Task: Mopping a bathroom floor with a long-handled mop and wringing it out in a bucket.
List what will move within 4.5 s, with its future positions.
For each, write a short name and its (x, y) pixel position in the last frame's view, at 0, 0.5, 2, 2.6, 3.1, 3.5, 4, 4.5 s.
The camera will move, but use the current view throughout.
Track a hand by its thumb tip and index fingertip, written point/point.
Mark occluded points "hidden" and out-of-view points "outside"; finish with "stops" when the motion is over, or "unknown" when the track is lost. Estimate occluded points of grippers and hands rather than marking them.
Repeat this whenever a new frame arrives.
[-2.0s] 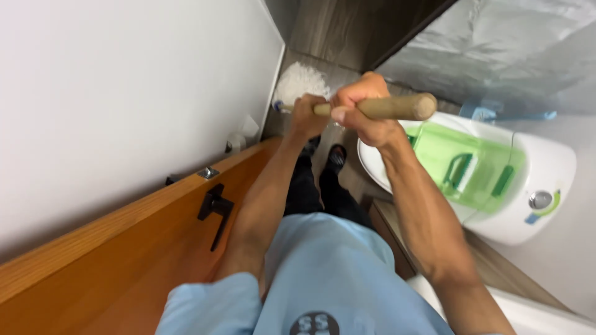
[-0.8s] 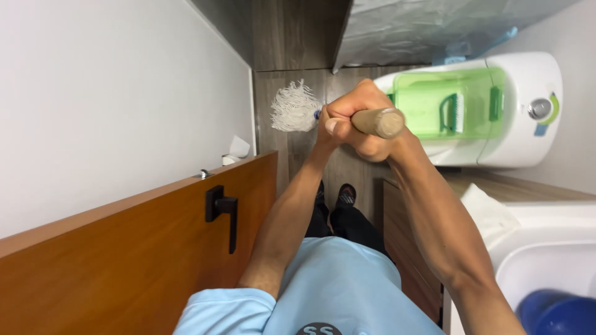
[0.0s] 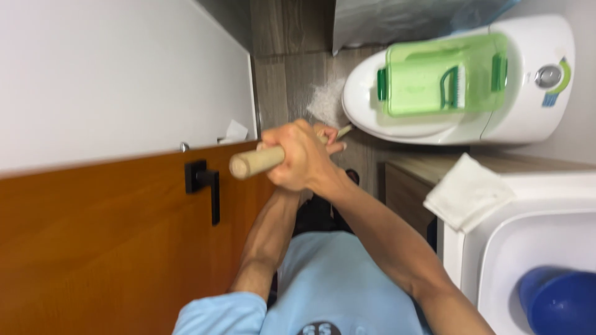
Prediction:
white string mop with wooden handle: (321, 140) (340, 162) (333, 198) (300, 171) (295, 176) (299, 200) (298, 254) (326, 314)
left hand: (343, 146)/(324, 144) (360, 169)/(343, 165) (341, 183)/(337, 185) (313, 147)/(309, 156) (312, 155)/(309, 159) (322, 174)/(314, 183) (319, 222)/(308, 228) (340, 266)/(338, 267)
right hand: (267, 156)/(277, 160) (299, 171)/(319, 182) (359, 238)/(372, 252) (311, 203)/(330, 211) (303, 203)/(327, 212) (297, 248)/(325, 249) (289, 319)/(320, 307) outside

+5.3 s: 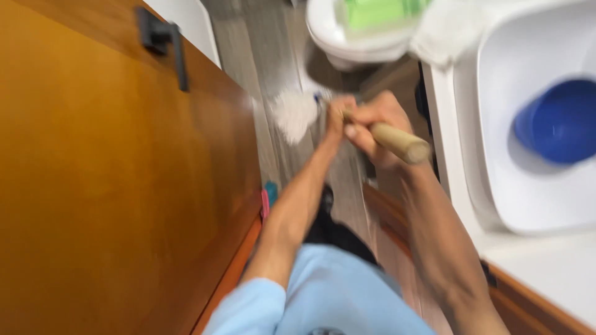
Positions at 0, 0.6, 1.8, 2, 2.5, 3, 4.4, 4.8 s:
white string mop with wooden handle: (346, 114) (368, 108) (385, 225) (394, 258) (389, 289) (370, 265) (310, 299) (349, 331)
left hand: (358, 118)/(349, 120) (374, 124)/(361, 116) (397, 209)/(390, 212) (403, 233)/(398, 236) (401, 260)/(392, 266) (375, 247)/(372, 253) (321, 255)/(316, 268) (353, 274)/(346, 286)
right hand: (353, 139)/(380, 144) (356, 129)/(378, 138) (408, 266)/(428, 281) (429, 317)/(443, 329) outside (431, 318)/(434, 334) outside outside

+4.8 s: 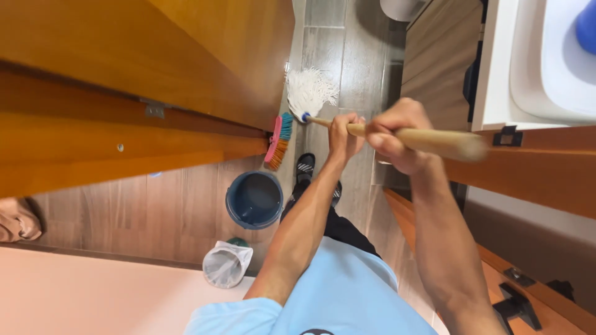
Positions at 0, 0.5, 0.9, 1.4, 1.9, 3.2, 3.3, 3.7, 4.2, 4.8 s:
white string mop with wooden handle: (352, 128) (369, 141) (387, 152) (392, 175) (367, 202) (377, 242) (376, 240) (405, 240) (410, 236) (407, 259)
left hand: (364, 116)/(352, 129) (388, 139)/(381, 137) (399, 147)/(397, 147) (403, 171)/(402, 178) (384, 191)/(376, 199) (384, 214)/(376, 216) (392, 217)/(383, 217) (417, 209)/(409, 209) (429, 208)/(423, 210) (418, 227)/(406, 227)
right hand: (380, 137)/(407, 144) (382, 150)/(409, 161) (413, 153)/(424, 171) (411, 177)/(426, 201) (404, 215)/(411, 235) (406, 298)/(426, 300) (397, 298)/(417, 297) (431, 300)/(449, 303) (432, 292)/(455, 298) (447, 296)/(461, 312)

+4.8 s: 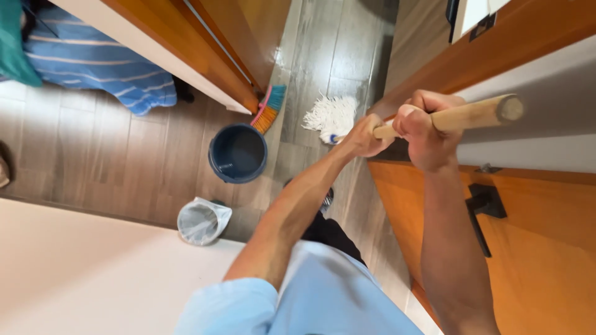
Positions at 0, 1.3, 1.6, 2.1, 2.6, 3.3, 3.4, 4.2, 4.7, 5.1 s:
white string mop with wooden handle: (378, 132) (316, 70) (322, 45) outside outside outside outside (292, 24) (303, 96) (314, 73)
left hand: (393, 129)/(382, 132) (348, 68)/(337, 79) (342, 55)/(334, 55) outside outside outside outside (310, 28)/(301, 46) (325, 85)/(316, 103) (333, 57)/(326, 77)
right hand: (408, 102)/(422, 125) (313, 7)/(343, 46) (319, 18)/(337, 42) outside outside outside outside outside (303, 102)/(333, 90) (337, 43)/(363, 59)

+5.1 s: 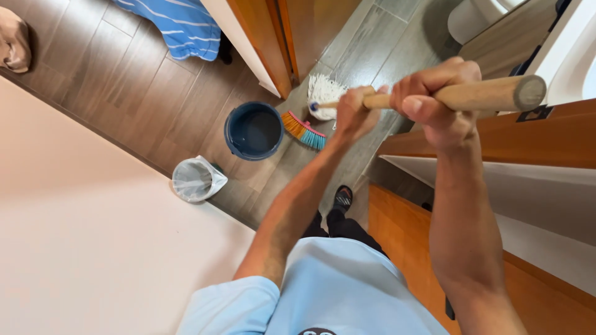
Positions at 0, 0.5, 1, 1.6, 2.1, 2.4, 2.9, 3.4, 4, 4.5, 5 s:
white string mop with wooden handle: (369, 101) (339, 102) (350, 137) (361, 153) (349, 196) (334, 217) (324, 209) (338, 162) (379, 103) (400, 40) (403, 9)
left hand: (387, 89)/(374, 103) (352, 105)/(343, 111) (356, 131)/(349, 134) (375, 136)/(367, 129) (358, 187)/(350, 182) (342, 207)/(334, 202) (345, 186)/(337, 180) (354, 141)/(347, 141) (387, 82)/(382, 78) (412, 56)/(402, 58) (411, 33)/(405, 41)
right hand: (413, 99)/(426, 117) (361, 100)/(376, 112) (374, 134)/(393, 142) (370, 165)/(394, 165) (372, 210)/(388, 220) (371, 221)/(382, 236) (340, 250)/(362, 258) (340, 188)/(367, 192) (388, 84)/(413, 93) (416, 2)/(432, 30) outside

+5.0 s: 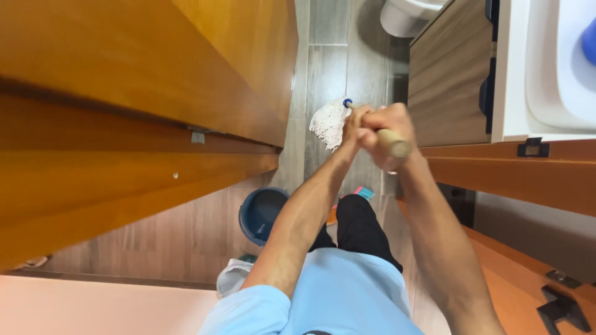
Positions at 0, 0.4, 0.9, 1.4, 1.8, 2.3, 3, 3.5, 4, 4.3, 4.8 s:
white string mop with wooden handle: (363, 121) (375, 118) (412, 118) (484, 108) (505, 74) outside outside outside outside outside outside
left hand: (373, 110)/(371, 117) (388, 116)/(379, 123) (424, 124)/(416, 125) (471, 124)/(463, 112) (492, 92)/(480, 94) (491, 11)/(479, 15) outside outside outside outside outside
right hand: (356, 129)/(380, 134) (381, 130)/(399, 138) (425, 112)/(432, 126) (560, 44)/(553, 74) (591, 10)/(576, 41) outside outside outside outside outside outside

